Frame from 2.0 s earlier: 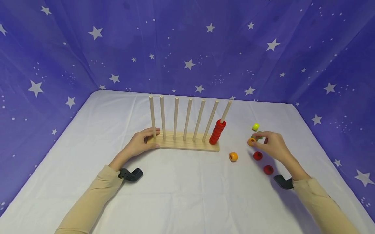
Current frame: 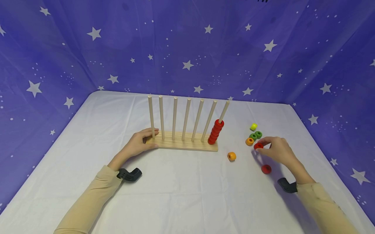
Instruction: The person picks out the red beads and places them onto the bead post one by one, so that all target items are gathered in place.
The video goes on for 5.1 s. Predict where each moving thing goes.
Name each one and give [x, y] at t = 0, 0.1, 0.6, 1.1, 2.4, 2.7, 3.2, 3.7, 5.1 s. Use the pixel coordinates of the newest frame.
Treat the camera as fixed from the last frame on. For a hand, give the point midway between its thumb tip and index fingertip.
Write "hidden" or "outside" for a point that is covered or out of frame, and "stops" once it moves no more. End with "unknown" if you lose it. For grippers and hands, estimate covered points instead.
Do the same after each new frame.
red bead: [258, 147] [260, 144] [264, 135] [263, 128] [250, 110] [247, 106] [241, 100] [231, 99] [225, 109]
right hand: [258, 148] [259, 146] [262, 137] [263, 128] [250, 110] [247, 106] [242, 99] [231, 98] [224, 111]

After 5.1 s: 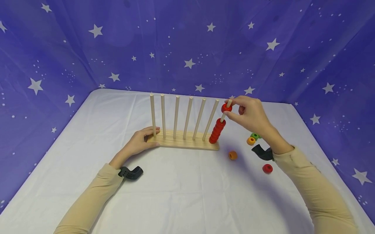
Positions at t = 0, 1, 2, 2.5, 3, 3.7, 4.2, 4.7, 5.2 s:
red bead: [227, 109] [223, 118] stops
right hand: [226, 110] [222, 120] [223, 121] [226, 121] [236, 127] [254, 141] [264, 151] [268, 160] [267, 169]

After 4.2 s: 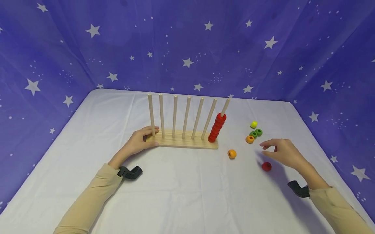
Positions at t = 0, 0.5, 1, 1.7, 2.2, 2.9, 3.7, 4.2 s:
red bead: [267, 166] [267, 166] [267, 167] [267, 165] [266, 155] [262, 133] [256, 120] [251, 113]
right hand: [262, 149] [266, 158] [266, 167] [266, 167] [265, 156] [261, 134] [256, 120] [252, 113]

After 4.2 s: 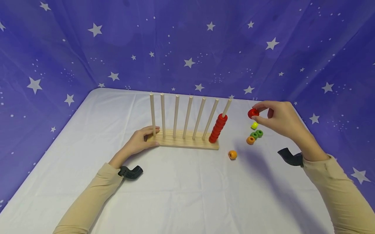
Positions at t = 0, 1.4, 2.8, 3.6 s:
red bead: [253, 114] [231, 98] [226, 109] hidden
right hand: [253, 114] [232, 97] [226, 111] unknown

